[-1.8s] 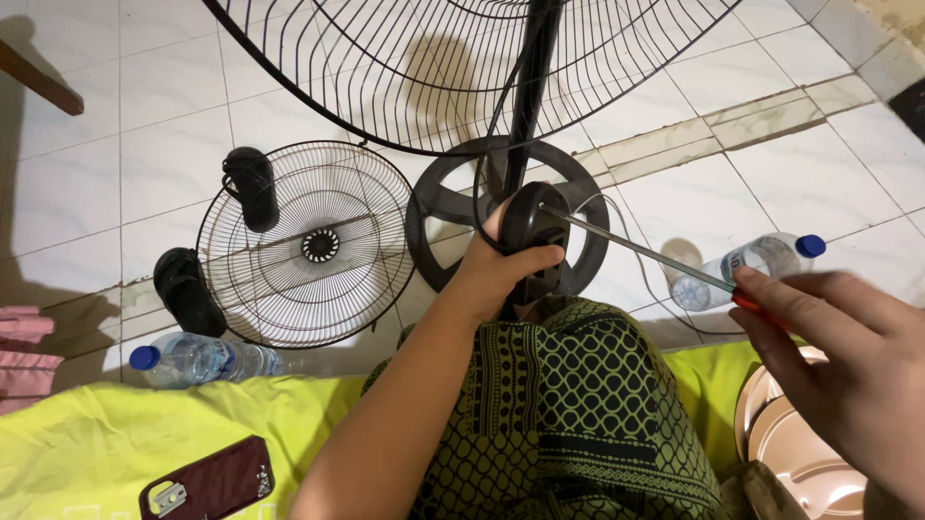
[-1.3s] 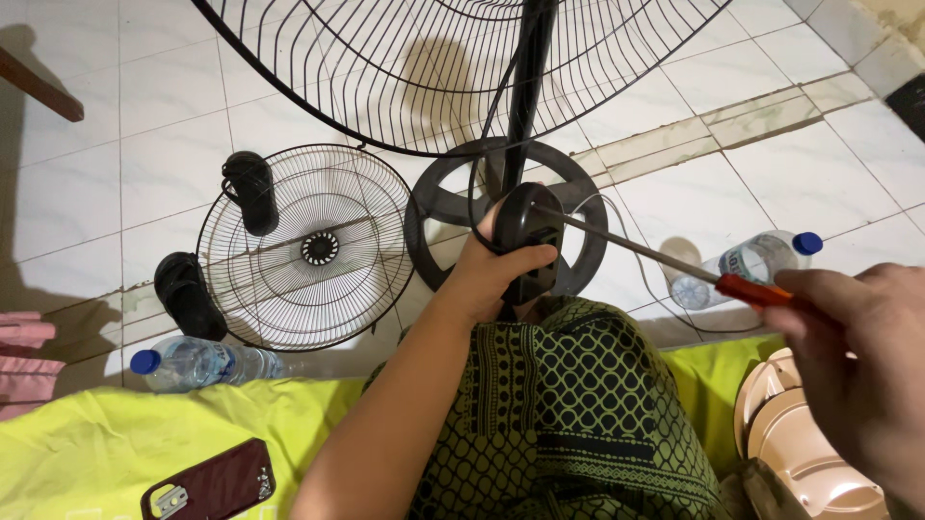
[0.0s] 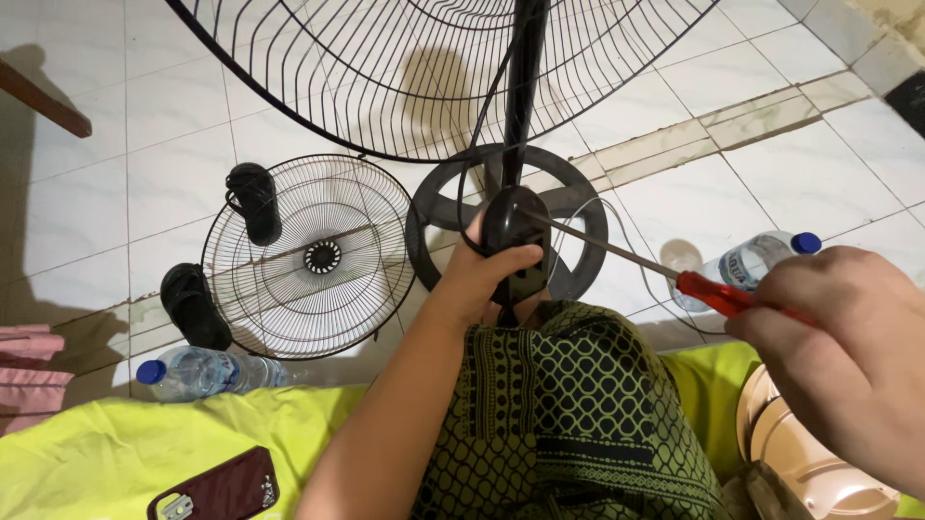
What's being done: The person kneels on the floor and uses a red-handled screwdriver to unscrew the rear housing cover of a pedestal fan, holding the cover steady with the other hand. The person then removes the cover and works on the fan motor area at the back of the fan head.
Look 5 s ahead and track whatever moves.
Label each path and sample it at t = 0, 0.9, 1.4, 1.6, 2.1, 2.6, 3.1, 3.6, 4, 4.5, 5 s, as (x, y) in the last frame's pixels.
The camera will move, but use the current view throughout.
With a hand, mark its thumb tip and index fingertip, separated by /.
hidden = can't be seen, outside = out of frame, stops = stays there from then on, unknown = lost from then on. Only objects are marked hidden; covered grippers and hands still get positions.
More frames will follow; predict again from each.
red-handled screwdriver: (668, 273) (663, 263) (680, 246) (676, 251) (679, 244) (699, 245) (683, 250) (686, 245) (693, 249) (702, 243) (669, 264)
right hand: (744, 350)/(723, 300) (718, 327)/(754, 270) (752, 276)/(772, 247) (754, 307)/(731, 257) (764, 289)/(763, 240) (768, 274)/(803, 210) (736, 285)/(750, 245) (785, 293)/(736, 254) (740, 293)/(769, 232) (761, 270)/(753, 239) (765, 325)/(715, 285)

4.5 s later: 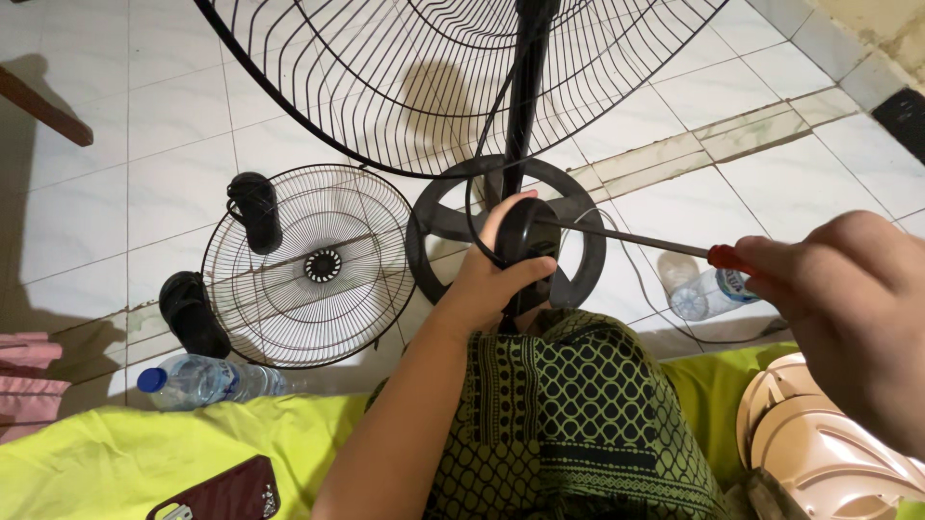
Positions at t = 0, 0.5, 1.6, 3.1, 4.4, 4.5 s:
red-handled screwdriver: (699, 253) (668, 273) (694, 257) (686, 259) stops
right hand: (757, 279)/(749, 248) (762, 332)/(713, 293) (741, 269)/(737, 264) (727, 286)/(734, 273) (737, 300)/(723, 245) (723, 305)/(724, 251)

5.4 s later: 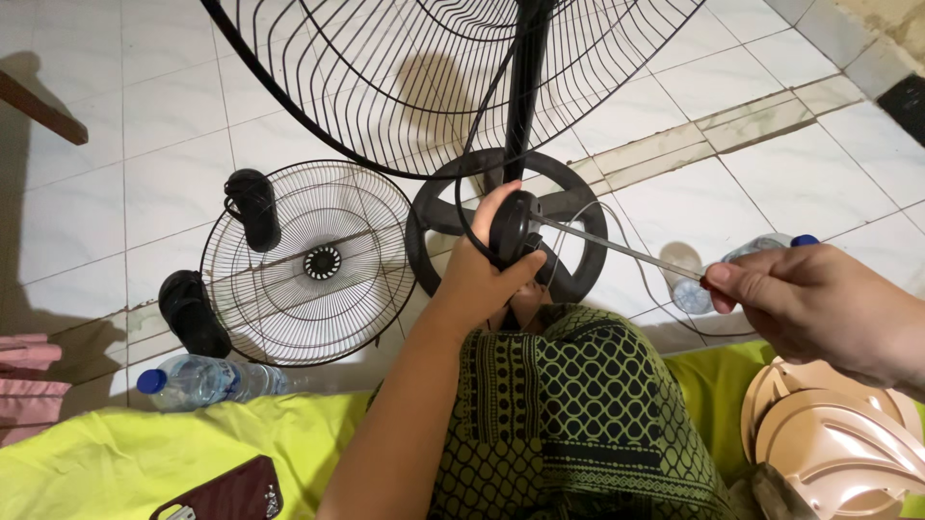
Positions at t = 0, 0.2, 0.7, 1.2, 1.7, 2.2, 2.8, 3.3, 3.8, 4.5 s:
red-handled screwdriver: (676, 270) (674, 275) (641, 280) (645, 196) (697, 186) (685, 169) (711, 181) (732, 184) (740, 189) (734, 192)
black plastic fan switch housing: (515, 234) (515, 235) (509, 237) (539, 252) (614, 232) (611, 210) (631, 220) (646, 225) (655, 230) (651, 231)
black pedestal fan: (530, 29) (530, 29) (530, 29) (530, 29) (530, 29) (526, 2) (534, 3) outside outside outside
left hand: (542, 258)/(520, 184) (543, 257)/(521, 180) (534, 255)/(515, 188) (537, 244)/(533, 219) (490, 201)/(449, 207) (525, 168)/(469, 114) (538, 80)/(497, 63) (551, 63)/(533, 66) (580, 60)/(580, 52) (585, 67)/(566, 31)
right hand: (715, 268)/(728, 312) (722, 275)/(732, 323) (690, 287)/(689, 331) (604, 242)/(615, 240) (611, 213)/(652, 212) (605, 195)/(646, 193) (628, 216)/(663, 211) (646, 224)/(679, 216) (655, 222)/(690, 218) (647, 229)/(688, 219)

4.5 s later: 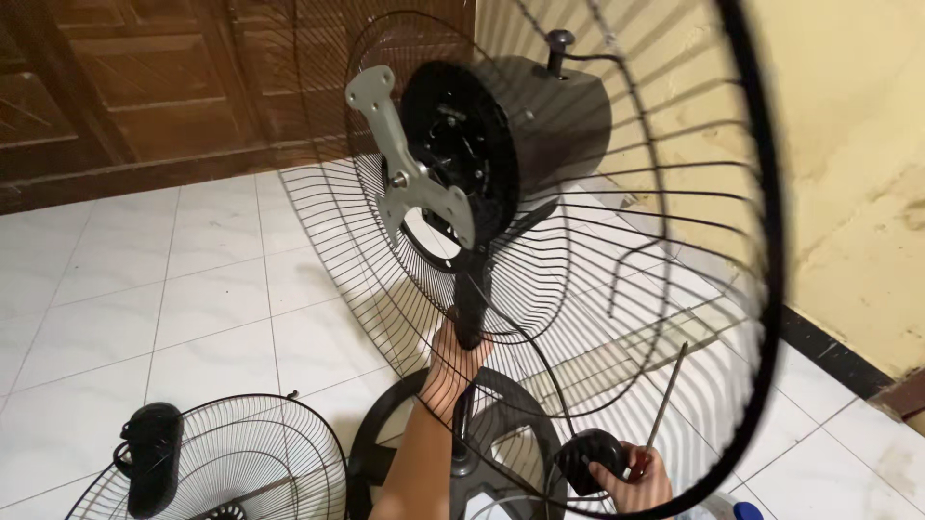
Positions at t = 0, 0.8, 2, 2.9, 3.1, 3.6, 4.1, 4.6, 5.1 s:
red-handled screwdriver: (658, 417) (648, 415) (642, 268) (658, 310) (664, 314) (673, 322) (673, 327) (649, 322) (573, 363)
black plastic fan switch housing: (591, 461) (581, 454) (560, 324) (565, 366) (571, 373) (574, 385) (573, 387) (569, 385) (530, 418)
black pedestal fan: (471, 282) (459, 270) (450, 258) (445, 270) (441, 272) (452, 297) (461, 307) (475, 311) (481, 286)
left hand: (499, 319)/(480, 292) (473, 286)/(443, 257) (471, 221)/(440, 217) (473, 228)/(458, 210) (474, 233)/(461, 203) (486, 274)/(484, 249) (493, 291)/(502, 271) (512, 281)/(524, 257) (482, 271)/(453, 219)
right hand: (587, 459)/(623, 446) (575, 446)/(614, 448) (559, 314)/(598, 315) (571, 362)/(610, 359) (576, 370)/(617, 367) (582, 383)/(622, 379) (582, 388)/(620, 382) (573, 384)/(610, 380) (525, 417)/(550, 396)

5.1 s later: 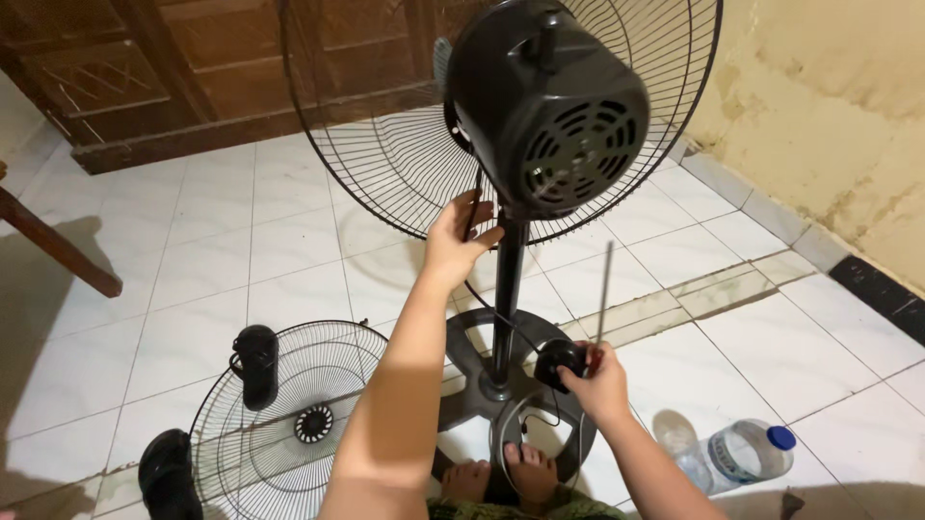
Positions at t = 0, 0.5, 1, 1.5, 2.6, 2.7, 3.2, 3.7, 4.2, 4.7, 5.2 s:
red-handled screwdriver: (603, 315) (540, 331) (546, 338) (562, 357) outside outside outside outside outside outside outside
black plastic fan switch housing: (559, 364) (527, 376) (496, 368) stops
black pedestal fan: (513, 238) (500, 224) stops
left hand: (511, 223)/(485, 173) (450, 326)/(423, 284) (398, 378)/(377, 340) outside outside outside outside outside outside outside outside
right hand: (553, 362)/(579, 345) (524, 383)/(541, 362) (518, 377)/(535, 366) (557, 363)/(571, 393) outside outside outside outside outside outside outside

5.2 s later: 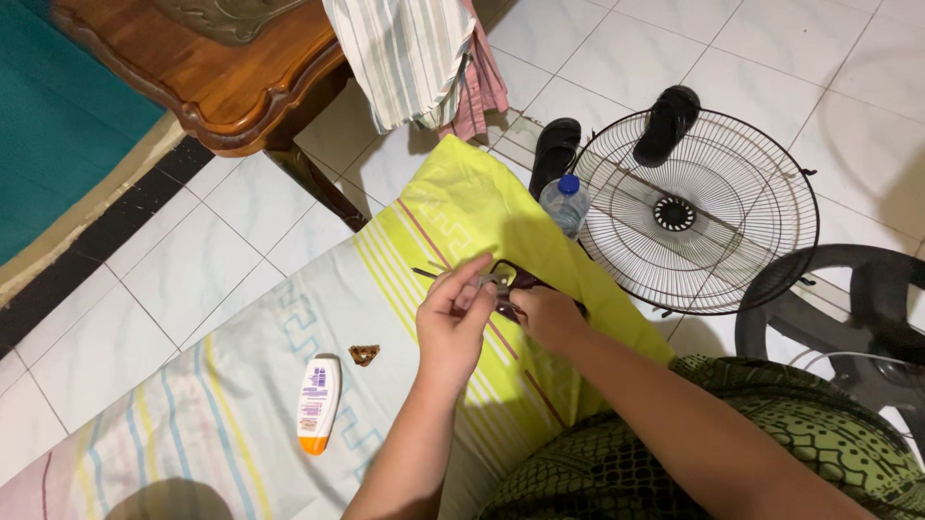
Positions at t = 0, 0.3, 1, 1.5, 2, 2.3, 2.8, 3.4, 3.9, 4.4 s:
red-handled screwdriver: (484, 290) (489, 268) (797, 199) outside hidden hidden outside hidden hidden hidden
small silver metal bracket: (487, 286) (494, 280) (616, 250) outside outside outside outside outside outside outside
left hand: (493, 288)/(489, 263) (483, 284)/(483, 269) (614, 262)/(596, 259) outside outside outside outside outside outside outside
right hand: (513, 311)/(514, 304) (517, 311)/(522, 302) (704, 283)/(750, 270) outside outside outside outside outside outside outside

